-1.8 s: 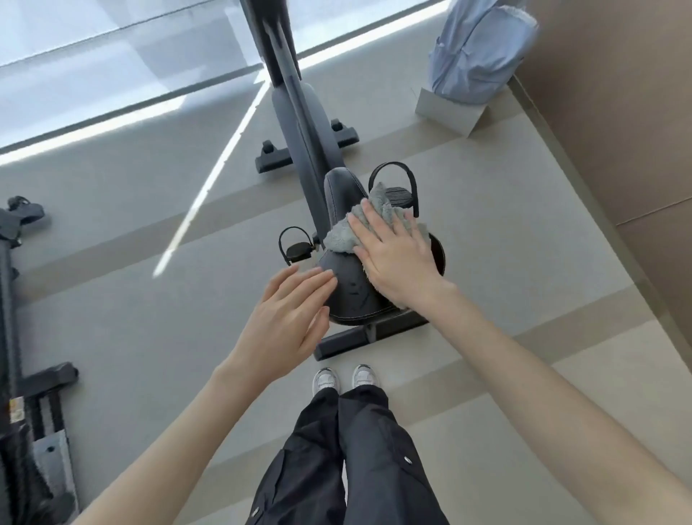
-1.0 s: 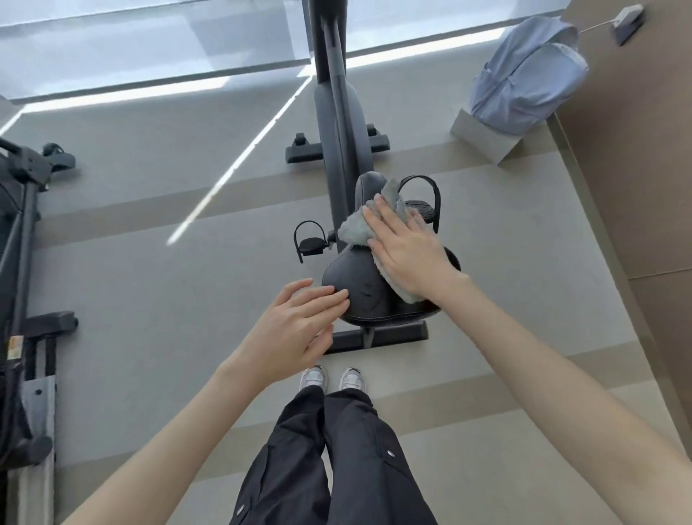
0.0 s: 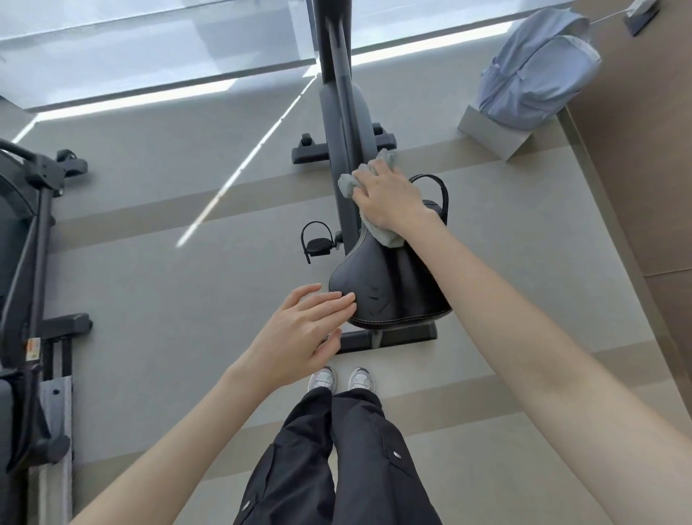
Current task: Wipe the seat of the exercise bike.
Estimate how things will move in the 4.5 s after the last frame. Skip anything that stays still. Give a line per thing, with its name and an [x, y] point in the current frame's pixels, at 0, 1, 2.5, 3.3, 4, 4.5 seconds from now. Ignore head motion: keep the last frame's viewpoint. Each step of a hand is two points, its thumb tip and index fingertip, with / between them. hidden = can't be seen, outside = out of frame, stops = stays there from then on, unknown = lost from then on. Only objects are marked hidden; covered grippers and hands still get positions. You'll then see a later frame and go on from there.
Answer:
grey-blue cleaning cloth: [373, 200] [374, 201] [445, 281] [413, 281] [364, 279] [378, 260]
left hand: [338, 326]/[353, 307] [341, 324]/[353, 310] [355, 230]/[380, 230] [349, 226]/[386, 231] [340, 179]/[371, 191] [345, 174]/[378, 181]
right hand: [358, 187]/[357, 178] [361, 180]/[360, 171] [452, 271]/[474, 263] [400, 272]/[437, 268] [338, 270]/[372, 265] [351, 259]/[379, 238]

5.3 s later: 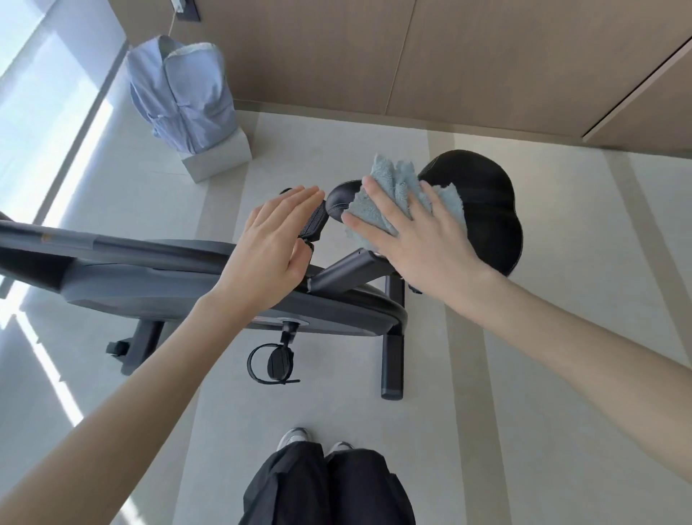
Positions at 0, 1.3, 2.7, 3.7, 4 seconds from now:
grey-blue cleaning cloth: [400, 197] [483, 238] [361, 192] [417, 198] [336, 207]
left hand: [295, 240]/[317, 195] [391, 239]/[408, 211] [334, 244]/[339, 222] [387, 251]/[366, 217] [330, 264]/[303, 225]
right hand: [387, 242]/[348, 205] [473, 235]/[512, 221] [354, 202]/[331, 184] [380, 172]/[394, 191] [328, 208]/[313, 202]

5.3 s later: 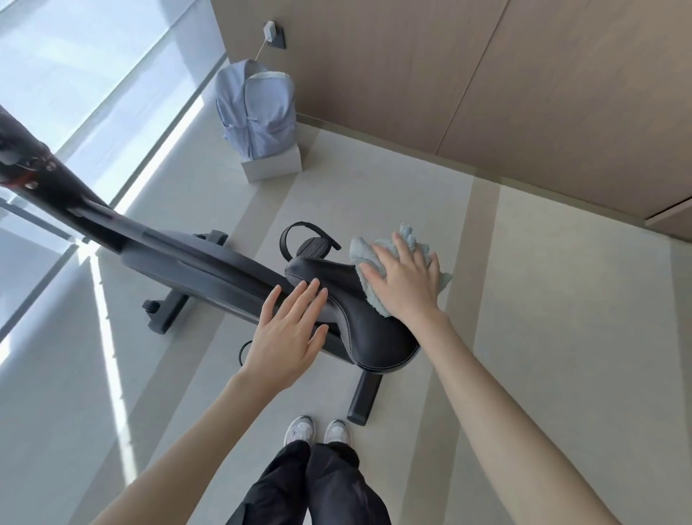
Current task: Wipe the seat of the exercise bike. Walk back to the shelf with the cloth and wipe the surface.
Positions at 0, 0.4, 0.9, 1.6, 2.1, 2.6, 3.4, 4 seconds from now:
grey-blue cleaning cloth: [391, 263] [391, 322] [382, 262] [382, 324] outside hidden hidden hidden
left hand: [323, 324]/[319, 295] [319, 321]/[318, 295] [316, 318]/[320, 293] [307, 319]/[316, 292] [502, 413]/[537, 391] unknown
right hand: [365, 265]/[373, 247] [372, 340]/[382, 309] [372, 239]/[387, 254] [385, 343]/[377, 316] outside unknown

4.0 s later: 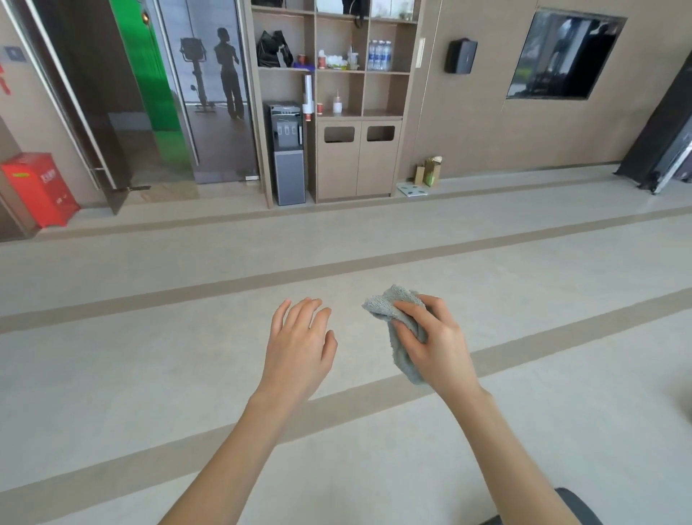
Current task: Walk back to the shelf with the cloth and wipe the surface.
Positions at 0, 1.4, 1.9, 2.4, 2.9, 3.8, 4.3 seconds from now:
grey-blue cleaning cloth: [397, 323] [358, 136] [359, 119] [352, 111] [348, 102] [341, 100] [334, 112]
left hand: [325, 334]/[323, 316] [341, 144]/[339, 140] [345, 127]/[343, 123] [339, 117]/[338, 115] [337, 106]/[336, 104] [334, 99]/[331, 101] [329, 104]/[327, 106]
right hand: [398, 323]/[397, 306] [358, 137]/[358, 132] [359, 119]/[359, 115] [351, 111]/[351, 108] [348, 101]/[348, 100] [342, 99]/[341, 98] [334, 112]/[333, 111]

